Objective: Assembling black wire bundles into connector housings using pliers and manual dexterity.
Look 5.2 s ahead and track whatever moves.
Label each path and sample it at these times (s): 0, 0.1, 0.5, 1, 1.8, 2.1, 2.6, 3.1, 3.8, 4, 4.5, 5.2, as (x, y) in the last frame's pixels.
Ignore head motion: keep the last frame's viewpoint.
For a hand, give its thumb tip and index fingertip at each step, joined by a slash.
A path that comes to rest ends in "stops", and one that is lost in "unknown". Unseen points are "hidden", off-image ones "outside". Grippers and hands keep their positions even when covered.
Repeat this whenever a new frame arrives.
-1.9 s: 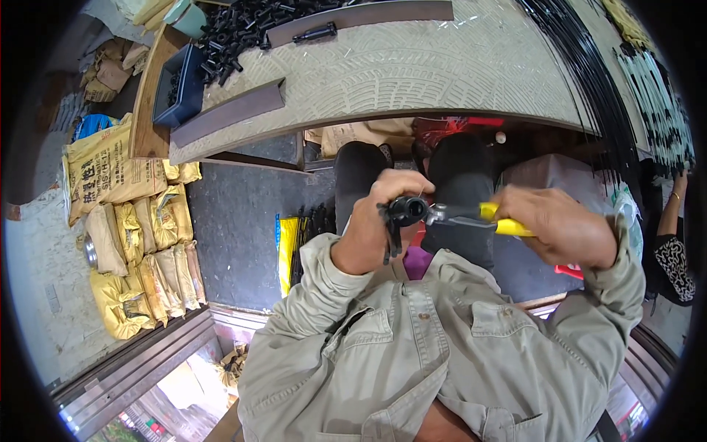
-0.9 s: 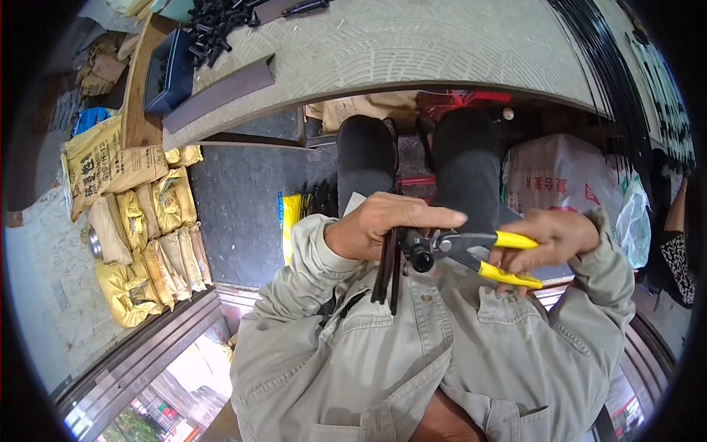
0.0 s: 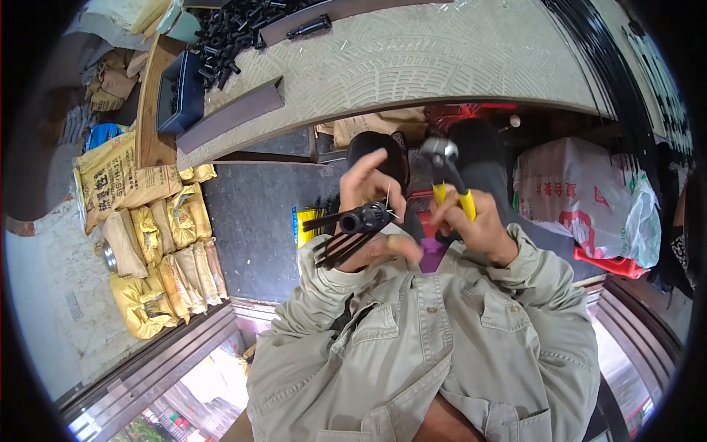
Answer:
yellow-handled pliers: (447, 180) (435, 168) (394, 145) (403, 135) (427, 181) (446, 215) (451, 242) (428, 187) (401, 245) (399, 229) (420, 198) outside
black rod bundle with connector and tie wire: (359, 224) (347, 221) (337, 216) (336, 210) (322, 211) (340, 229) (350, 237) (322, 214) (325, 198) (314, 194) (317, 206) (318, 186)
left hand: (417, 244)/(374, 152) (407, 215)/(359, 146) (396, 198)/(349, 145) (385, 194)/(355, 144) (379, 197)/(362, 157) (392, 239)/(377, 158) (392, 269)/(407, 207) (372, 225)/(373, 181) (302, 208)/(373, 189) (291, 208)/(364, 186) (305, 220)/(360, 183) (301, 184)/(350, 150)
right hand: (436, 221)/(432, 217) (426, 209)/(421, 185) (385, 207)/(390, 172) (403, 181)/(407, 173) (435, 186)/(426, 160) (473, 225)/(461, 205) (488, 273)/(453, 234) (475, 198)/(452, 167) (428, 268)/(423, 299) (407, 259)/(417, 273) (442, 226)/(436, 206) outside

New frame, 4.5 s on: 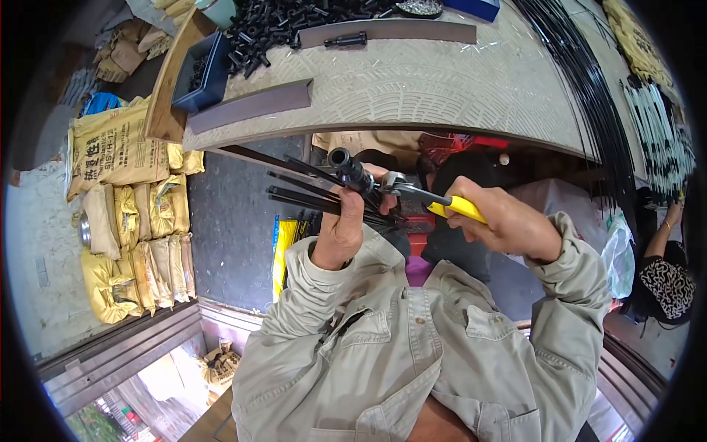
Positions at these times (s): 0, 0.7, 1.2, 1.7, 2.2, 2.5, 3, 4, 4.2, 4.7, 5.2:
yellow-handled pliers: (439, 202) outside outside outside (444, 48) (474, 143) (484, 177) (467, 209) (454, 203) (453, 200) (470, 220)
black rod bundle with connector and tie wire: (351, 190) (348, 175) (325, 168) (308, 175) (323, 183) (371, 185) (392, 207) (348, 209) (360, 207) (368, 206) (374, 217)
left hand: (346, 198)/(388, 180) (338, 167)/(381, 150) (324, 170)/(356, 153) (303, 174)/(343, 160) (324, 181)/(359, 158) (367, 187)/(406, 165) (398, 215)/(422, 188) (355, 213)/(391, 183) (362, 209)/(390, 187) (372, 220)/(399, 184) (369, 229)/(408, 205)
right hand: (455, 230)/(453, 211) outside (416, 1)/outside outside (417, 79)/(419, 80) (422, 164)/(427, 156) (428, 212)/(431, 198) (478, 212)/(470, 199) (483, 207)/(466, 182) (487, 214)/(476, 189) (502, 251)/(490, 238)

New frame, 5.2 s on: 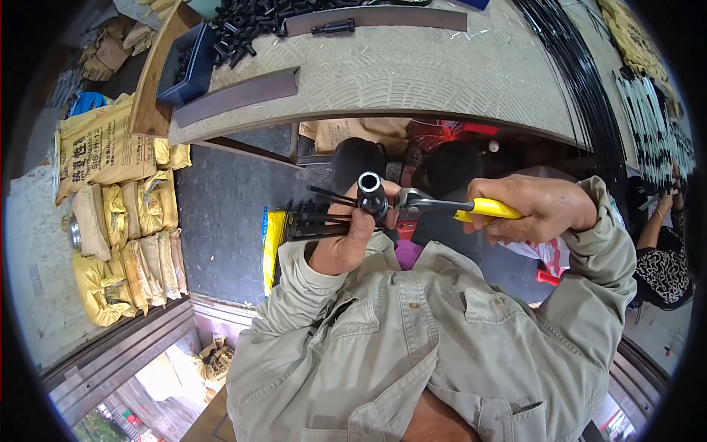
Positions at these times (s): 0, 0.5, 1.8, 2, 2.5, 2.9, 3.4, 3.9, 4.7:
yellow-handled pliers: (461, 208) (447, 110) (456, 78) stops
black rod bundle with connector and tie wire: (363, 207) (345, 183) (432, 178) (438, 180) (390, 191) (359, 214) (364, 205) (414, 178) (414, 178)
blue plastic parts bin: (186, 65) (186, 65) (186, 65) (186, 65) (186, 65) (186, 74) (207, 34) outside (131, 90)
batch of black notched plastic rings: (181, 65) (181, 65) (181, 65) (181, 65) (181, 65) (178, 74) (190, 33) outside (125, 91)
left hand: (359, 219)/(397, 194) (380, 184)/(385, 154) (439, 179)/(436, 168) (421, 185)/(422, 180) (325, 205)/(316, 167) (287, 221)/(280, 192) (297, 210)/(291, 178) (176, 85)/(189, 74) (89, 105)/(100, 102)
right hand: (494, 238)/(482, 226) (475, 134)/(482, 107) (434, 189)/(438, 146) (438, 180)/(424, 164) (329, 190)/(320, 174) (169, 99)/(168, 87) (204, 29)/(199, 21) outside (216, 66)/(204, 59)

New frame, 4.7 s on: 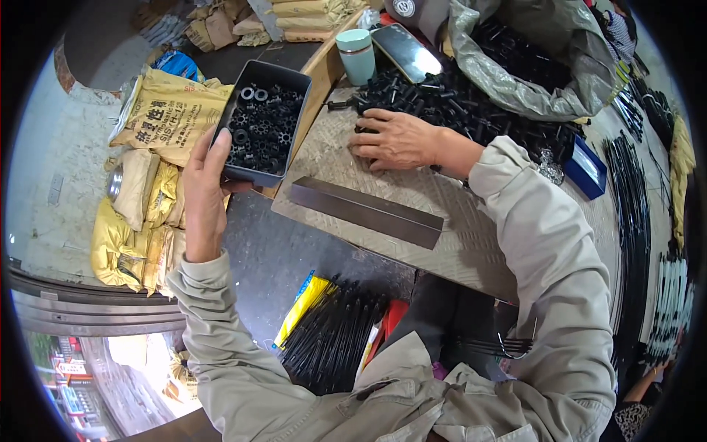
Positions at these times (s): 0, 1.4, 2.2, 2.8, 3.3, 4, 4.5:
blue plastic parts bin: (261, 122) (387, 140) (409, 151) (415, 151) (424, 131) (441, 121) (399, 142)
batch of black notched plastic rings: (262, 129) (388, 156) (371, 192) (365, 216) stops
left hand: (224, 134)/(230, 128) (352, 154)/(354, 112) (333, 116)/(338, 116) (329, 119)/(362, 122) (347, 125)/(367, 121) (356, 127)/(366, 123) (347, 128)/(362, 127)
right hand: (373, 166)/(364, 150) (423, 135)/(411, 90) (433, 202)/(450, 144) (437, 207)/(456, 163) (441, 193)/(471, 144) (459, 184)/(488, 131) (445, 184)/(435, 152)

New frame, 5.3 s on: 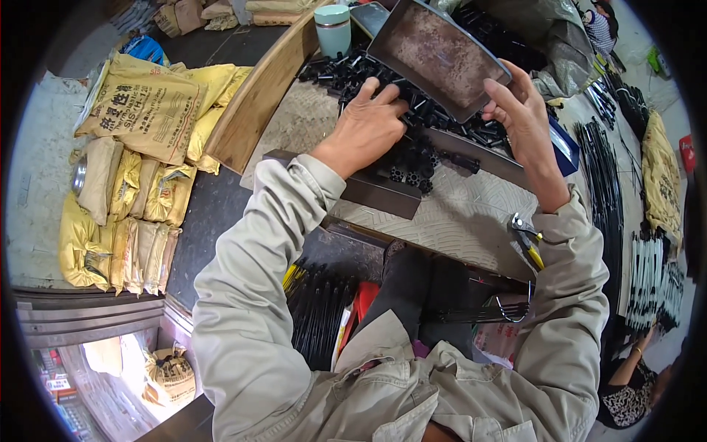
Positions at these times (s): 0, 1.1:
blue plastic parts bin: (437, 59) (429, 136)
left hand: (393, 128)/(389, 131) (439, 105)/(446, 99)
right hand: (492, 80)/(494, 64) (472, 87)/(462, 101)

